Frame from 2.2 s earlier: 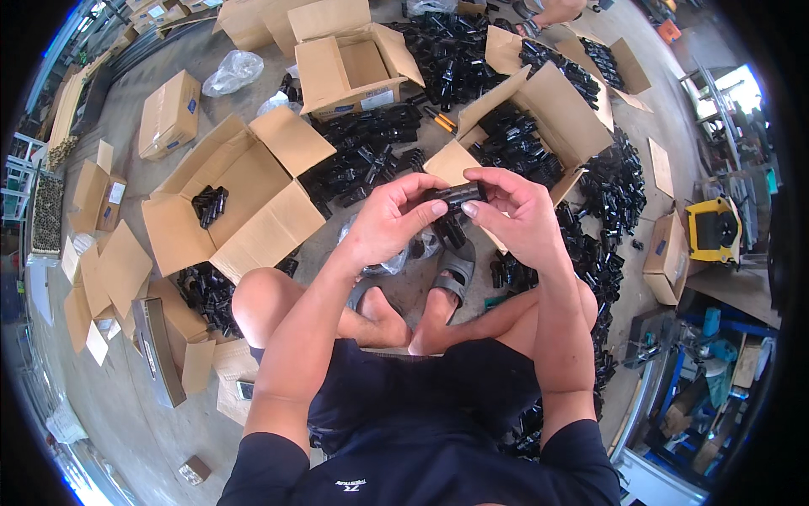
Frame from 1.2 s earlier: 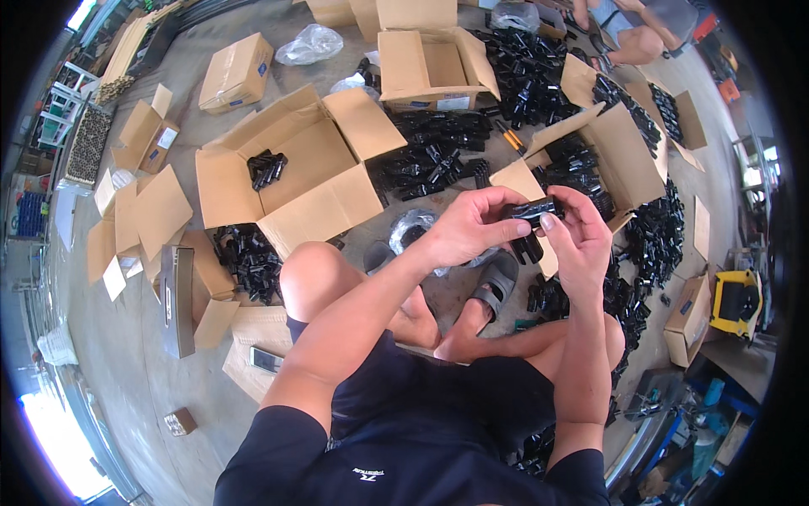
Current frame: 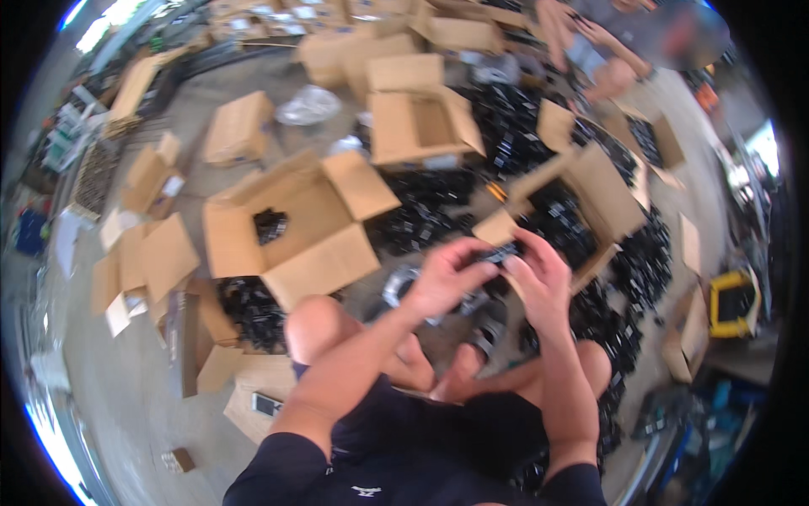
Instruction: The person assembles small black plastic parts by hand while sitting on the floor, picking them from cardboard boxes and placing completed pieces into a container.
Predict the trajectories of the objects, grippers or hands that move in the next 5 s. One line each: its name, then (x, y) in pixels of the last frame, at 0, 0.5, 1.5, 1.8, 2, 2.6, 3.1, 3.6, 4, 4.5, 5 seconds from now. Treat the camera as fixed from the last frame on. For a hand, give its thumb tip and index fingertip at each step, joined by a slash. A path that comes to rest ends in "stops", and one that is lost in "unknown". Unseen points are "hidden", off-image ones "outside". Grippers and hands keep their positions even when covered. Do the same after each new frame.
black plastic pipe joint: (497, 259) (499, 262) (483, 255) (457, 220) (432, 206) (420, 210) (434, 219) (459, 238) (457, 239) stops
left hand: (493, 271)/(497, 251) (491, 276)/(495, 252) (477, 265)/(479, 248) (447, 223)/(450, 216) (429, 211)/(429, 203) (422, 223)/(410, 205) (435, 232)/(421, 211) (459, 248)/(451, 227) (456, 249)/(451, 228) (449, 247)/(445, 228) (451, 249)/(444, 228)
right hand: (511, 264)/(516, 236) (509, 270)/(512, 238) (505, 255)/(504, 233) (507, 263)/(505, 263) (455, 296)/(457, 295) (413, 288)/(414, 278) (482, 241)/(482, 230) (477, 247)/(475, 236) (468, 244)/(465, 233) (462, 242)/(457, 230) (463, 244)/(464, 220)

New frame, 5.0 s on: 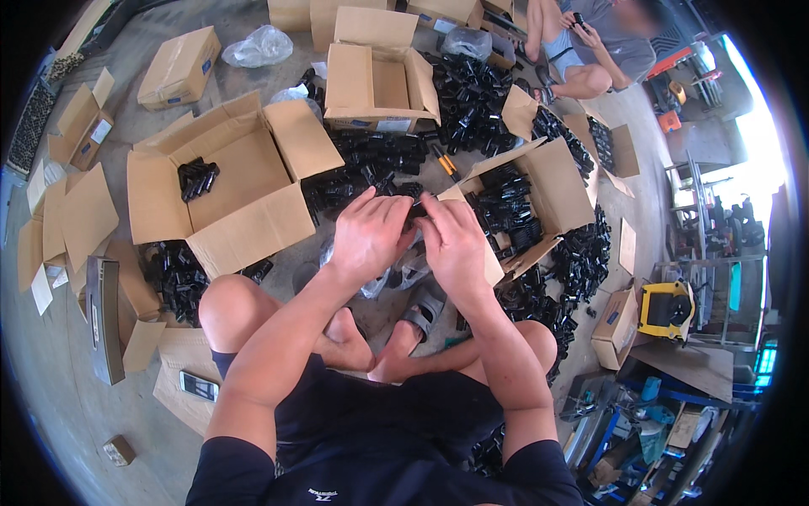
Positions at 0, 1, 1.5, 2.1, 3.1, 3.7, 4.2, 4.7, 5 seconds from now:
black plastic pipe joint: (416, 211) (425, 216) (407, 204) (377, 176) (409, 178) (445, 186) (436, 180) (440, 190) (440, 189)
left hand: (411, 225)/(408, 202) (420, 222)/(422, 199) (394, 196)/(397, 184) (359, 169)/(362, 166) (391, 173)/(397, 168) (435, 191)/(430, 176) (427, 188)/(421, 173) (433, 197)/(428, 180) (432, 196)/(428, 180)
right hand: (427, 221)/(432, 196) (432, 216)/(432, 200) (432, 197)/(421, 192) (410, 255)/(417, 245) (463, 199)/(457, 193) (453, 201)/(454, 193) (443, 194)/(444, 188) (443, 201)/(439, 195) (444, 201)/(439, 199)

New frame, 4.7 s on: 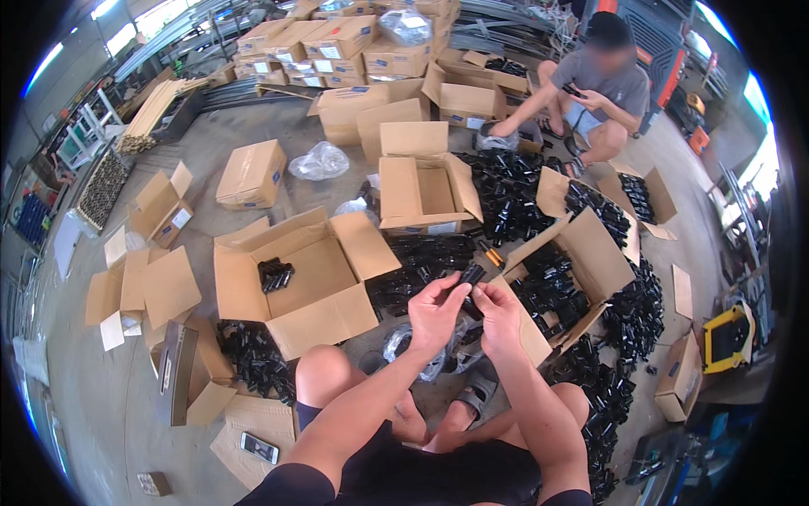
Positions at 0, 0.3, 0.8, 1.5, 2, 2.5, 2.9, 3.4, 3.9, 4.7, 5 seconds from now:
black plastic pipe joint: (470, 281) (471, 280) (466, 276) (466, 279) (466, 279) (468, 280) (470, 283) (476, 280) (454, 281) (484, 299) (487, 299)
left hand: (463, 287)/(459, 273) (463, 287)/(459, 274) (458, 285)/(454, 272) (458, 286)/(454, 274) (458, 286)/(454, 274) (459, 286)/(456, 274) (460, 287)/(457, 274) (465, 286)/(463, 273) (441, 273)/(448, 274) (473, 314)/(478, 292) (472, 312)/(477, 290)
right hand: (475, 289)/(472, 285) (476, 290)/(473, 288) (470, 289)/(470, 291) (470, 290)/(469, 292) (471, 290)/(472, 292) (472, 291)/(473, 292) (471, 294)/(474, 292) (481, 290)/(480, 292) (482, 303)/(480, 277) (487, 308)/(490, 284) (488, 309)/(492, 284)

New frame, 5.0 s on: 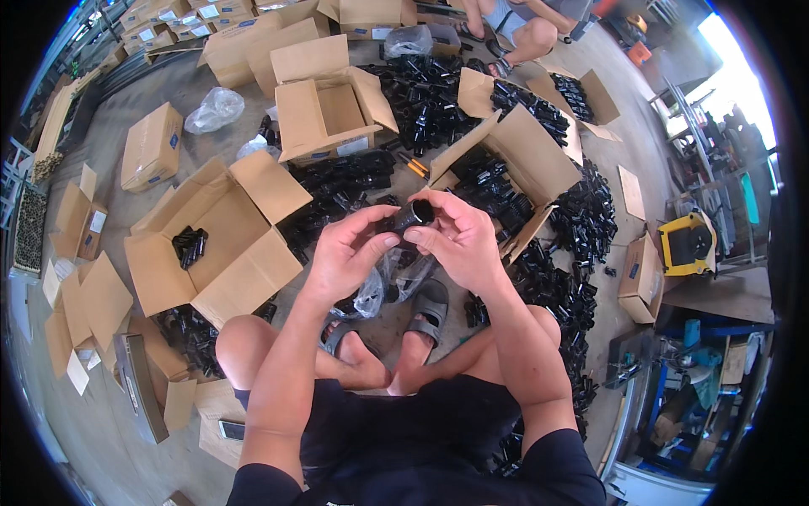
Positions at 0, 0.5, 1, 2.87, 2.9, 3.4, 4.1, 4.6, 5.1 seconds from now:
black plastic pipe joint: (410, 221) (400, 216) (342, 192) (337, 217) (338, 216) (336, 205) (368, 224) (366, 233) (366, 225)
left hand: (393, 240)/(395, 212) (399, 232)/(394, 209) (343, 207)/(333, 194) (346, 225)/(333, 208) (349, 225)/(335, 206) (345, 220)/(331, 202) (367, 241)/(359, 214) (363, 241)/(357, 220) (361, 239)/(357, 213)
right hand: (411, 233)/(412, 202) (423, 215)/(420, 197) (357, 289)/(361, 288) (335, 308)/(336, 296) (336, 307)/(336, 296) (355, 298)/(355, 294) (380, 232)/(376, 224) (376, 242)/(365, 227) (373, 238)/(370, 224)

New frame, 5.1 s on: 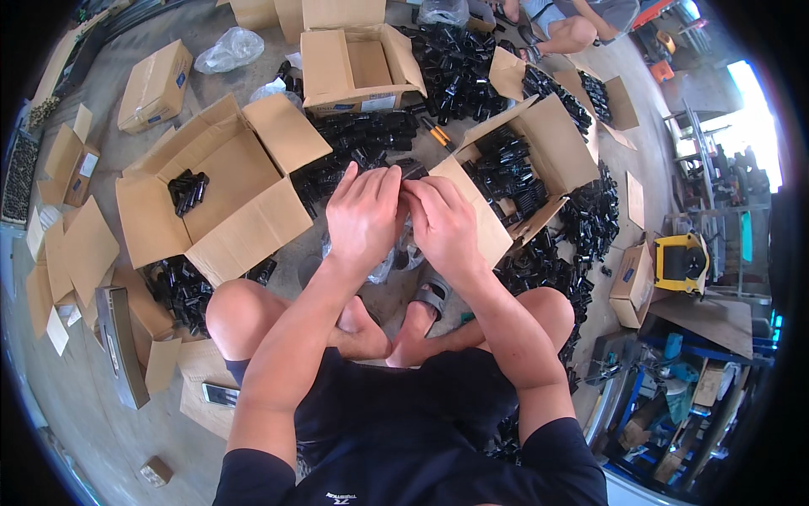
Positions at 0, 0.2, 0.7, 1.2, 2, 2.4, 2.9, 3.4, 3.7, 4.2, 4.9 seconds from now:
black plastic pipe joint: (404, 185) (409, 176) (413, 176) (408, 184) (429, 199) (385, 168) (379, 166) (391, 167) (404, 168) (404, 167) (441, 168)
left hand: (395, 199)/(397, 170) (402, 192)/(398, 162) (401, 199)/(403, 166) (409, 201)/(397, 174) (415, 206)/(416, 184) (369, 165)/(375, 159) (361, 163)/(366, 159) (377, 163)/(380, 159) (391, 163)/(392, 162) (384, 158)/(386, 157) (417, 156)/(426, 147)
right hand: (410, 200)/(411, 185) (433, 201)/(439, 191) (420, 200)/(421, 187) (431, 191)/(441, 161) (430, 198)/(430, 174) (418, 206)/(421, 213) (399, 248)/(402, 241) (402, 243)/(404, 241) (409, 245)/(411, 244) (389, 198)/(390, 194) (529, 185)/(524, 158)

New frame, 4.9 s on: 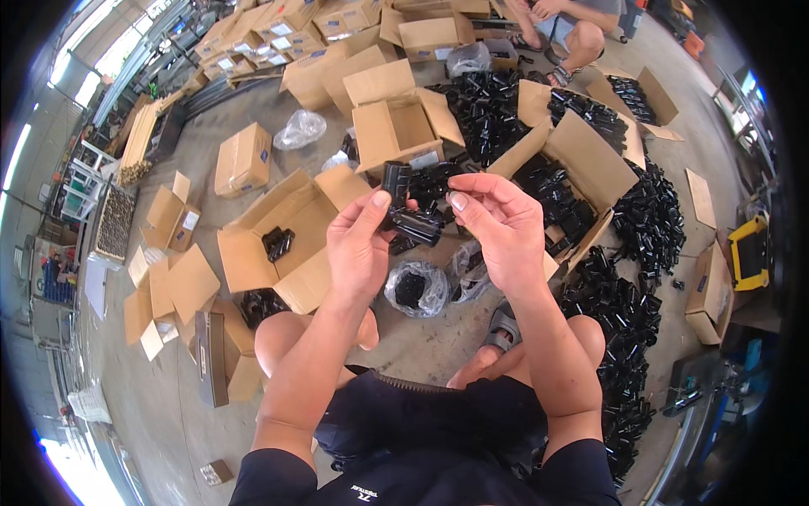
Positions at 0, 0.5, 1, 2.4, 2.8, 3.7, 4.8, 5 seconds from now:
black plastic pipe joint: (403, 201) (415, 207) (411, 210) (399, 214) (404, 213) (411, 212) (416, 209) (418, 209)
left hand: (380, 196)/(392, 189) (396, 208)/(401, 196) (401, 217)/(396, 200) (389, 224)/(386, 207) (396, 221)/(390, 204) (403, 223)/(398, 205) (408, 220)/(403, 203) (408, 220)/(405, 203)
right hand: (457, 196)/(454, 177) (438, 205)/(434, 200) (423, 216)/(419, 216) (414, 227)/(415, 226) (415, 223)/(416, 217) (423, 218)/(418, 222) (430, 215)/(426, 218) (430, 217)/(426, 219)

